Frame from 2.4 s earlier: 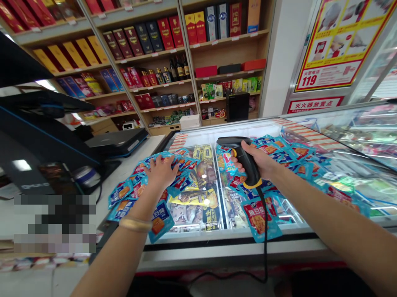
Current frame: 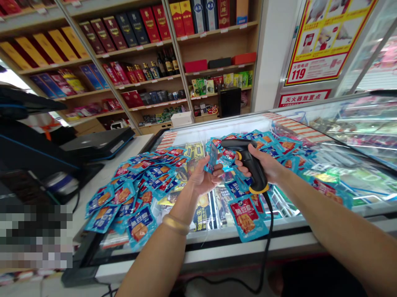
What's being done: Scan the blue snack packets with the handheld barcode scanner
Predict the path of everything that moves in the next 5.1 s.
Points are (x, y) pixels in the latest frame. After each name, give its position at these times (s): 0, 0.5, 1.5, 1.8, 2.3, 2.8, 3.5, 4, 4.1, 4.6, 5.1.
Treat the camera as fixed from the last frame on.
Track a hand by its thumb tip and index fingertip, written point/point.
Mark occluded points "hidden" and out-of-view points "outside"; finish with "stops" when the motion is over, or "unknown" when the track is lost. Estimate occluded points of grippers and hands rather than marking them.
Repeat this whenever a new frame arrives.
black and yellow barcode scanner: (249, 161) (249, 162) (214, 164) (231, 154) (263, 146) (260, 148) (252, 161) (252, 160) (250, 157) (211, 164) (250, 147)
blue snack packet with red label: hidden hidden hidden hidden (232, 155) (217, 159) (213, 157) (211, 155) (203, 151) hidden hidden
left hand: (210, 153)/(221, 155) (208, 154)/(217, 158) (166, 167)/(160, 160) (177, 158)/(170, 147) (238, 158)/(228, 147) (222, 163)/(221, 155) (207, 154)/(215, 156) (206, 150)/(214, 152) (199, 149)/(205, 148) (159, 165)/(156, 160) (204, 157)/(196, 146)
right hand: (244, 143)/(237, 156) (242, 146)/(237, 159) (207, 148)/(202, 161) (226, 136)/(220, 149) (263, 130)/(253, 140) (259, 132)/(249, 143) (245, 143)/(240, 157) (246, 142)/(240, 155) (244, 140)/(238, 153) (203, 148)/(199, 162) (246, 130)/(240, 143)

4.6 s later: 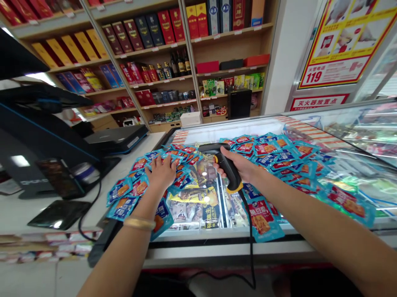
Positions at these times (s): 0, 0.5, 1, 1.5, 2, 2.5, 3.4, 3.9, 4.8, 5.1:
black and yellow barcode scanner: (226, 163) (266, 149) (275, 152) (269, 160) (268, 165) (266, 162) (251, 155) (291, 142) (269, 162) (268, 162)
blue snack packet with navy label: hidden (243, 162) (242, 163) (227, 153) (222, 150) (214, 148) hidden hidden hidden hidden
blue snack packet: hidden hidden hidden hidden hidden hidden hidden (264, 150) (224, 155) (224, 157)
left hand: (173, 162)/(170, 156) (217, 156)/(209, 144) (240, 171)/(236, 154) (217, 148)/(226, 150) (210, 147)/(222, 146) (206, 145)/(213, 144) (196, 153)/(193, 144) (274, 156)/(268, 144) (216, 147)/(227, 151) (217, 147)/(227, 152)
right hand: (218, 147)/(215, 160) (263, 131)/(255, 144) (274, 134)/(263, 145) (265, 141)/(256, 154) (260, 149)/(255, 164) (260, 144)/(253, 157) (247, 136)/(239, 149) (295, 123)/(277, 136) (262, 144)/(255, 157) (260, 146)/(254, 159)

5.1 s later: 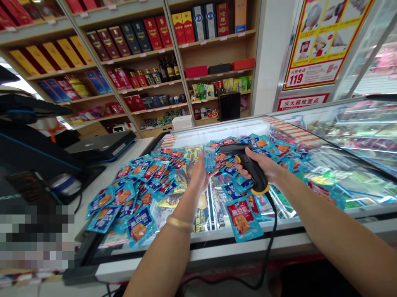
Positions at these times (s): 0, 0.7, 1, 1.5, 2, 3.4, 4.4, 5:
black and yellow barcode scanner: (249, 163) (208, 168) (216, 165) (257, 154) (253, 157) (222, 161) (255, 151) (249, 157)
blue snack packet with red label: hidden hidden hidden hidden hidden hidden (220, 164) (208, 156)
left hand: (202, 151)/(213, 155) (155, 168)/(154, 162) (168, 159)/(166, 152) (225, 162)/(220, 155) (213, 162)/(217, 159) (156, 151)/(159, 141) (222, 168)/(219, 156) (201, 153)/(209, 156)
right hand: (241, 148)/(236, 161) (202, 153)/(196, 166) (211, 150)/(204, 161) (254, 137)/(246, 148) (249, 140)/(241, 149) (217, 144)/(210, 156) (253, 134)/(245, 146) (245, 141)/(237, 151)

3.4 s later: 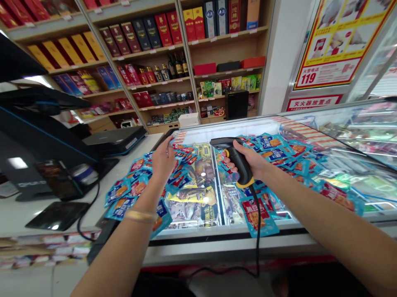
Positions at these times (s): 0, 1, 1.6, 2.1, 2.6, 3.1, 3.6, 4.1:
black and yellow barcode scanner: (236, 158) (269, 149) (263, 155) (260, 158) (257, 156) (219, 159) (245, 152) (267, 151)
blue snack packet with red label: hidden (231, 162) (220, 152) (223, 152) (214, 146) hidden hidden hidden
left hand: (170, 145)/(173, 136) (233, 165)/(229, 154) (213, 149)/(221, 153) (218, 150)/(223, 154) (211, 146)/(215, 151) (172, 165)/(171, 157) (184, 160)/(181, 147) (237, 176)/(243, 161)
right hand: (231, 140)/(224, 152) (268, 132)/(259, 143) (259, 139)/(251, 148) (254, 142)/(248, 153) (253, 139)/(246, 151) (214, 145)/(209, 157) (241, 136)/(234, 146) (266, 135)/(259, 145)

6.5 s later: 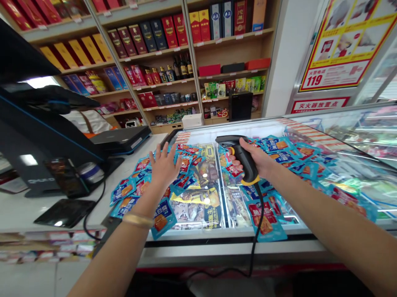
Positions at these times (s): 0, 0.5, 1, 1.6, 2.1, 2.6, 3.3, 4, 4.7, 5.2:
black and yellow barcode scanner: (242, 155) (273, 154) (270, 157) (265, 162) (264, 159) (230, 160) (266, 150) (279, 153) (275, 157) (272, 163)
blue snack packet with navy label: (180, 151) (168, 157) (168, 157) (168, 157) (168, 157) hidden hidden hidden hidden hidden
blue snack packet with red label: (234, 170) (237, 167) (228, 158) (226, 154) (220, 151) hidden hidden hidden hidden hidden
blue snack packet: hidden hidden hidden hidden hidden hidden hidden (253, 166) (231, 149) (228, 146)
left hand: (180, 157)/(176, 145) (239, 172)/(232, 156) (226, 155)/(226, 156) (219, 150)/(225, 156) (215, 149)/(221, 150) (174, 164)/(176, 155) (210, 157)/(206, 144) (254, 176)/(253, 163) (223, 152)/(234, 155) (220, 150)/(231, 150)
right hand: (237, 138)/(230, 150) (269, 137)/(262, 147) (266, 140)/(257, 150) (259, 145)/(253, 157) (259, 142)/(253, 154) (224, 144)/(217, 156) (263, 132)/(256, 144) (276, 136)/(269, 148) (271, 140)/(262, 150) (264, 147)/(259, 159)

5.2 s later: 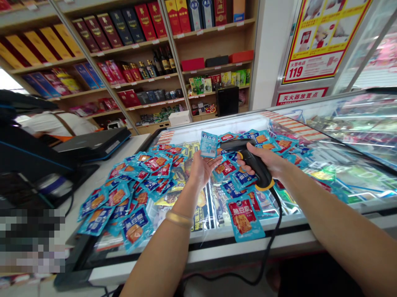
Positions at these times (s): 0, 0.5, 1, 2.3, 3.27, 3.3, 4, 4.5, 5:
black and yellow barcode scanner: (251, 159) (245, 153) (222, 157) (251, 159) (245, 160) (244, 160) (214, 161) (250, 145) (260, 150)
blue snack packet: (209, 144) (184, 137) hidden hidden hidden hidden hidden hidden hidden
blue snack packet: hidden hidden hidden (202, 154) (194, 149) (192, 148) hidden hidden hidden
left hand: (201, 150)/(213, 148) (179, 145)/(183, 137) (157, 164)/(156, 155) (197, 152)/(203, 158) (188, 149)/(196, 150) (187, 148)/(194, 149) (154, 169)/(151, 157) (183, 156)/(177, 142) (250, 168)/(249, 152)
right hand: (242, 143)/(239, 156) (240, 135)/(233, 149) (216, 140)/(208, 152) (243, 142)/(239, 157) (237, 145)/(234, 158) (236, 143)/(233, 157) (206, 144)/(200, 157) (246, 126)/(239, 141) (256, 132)/(247, 145)

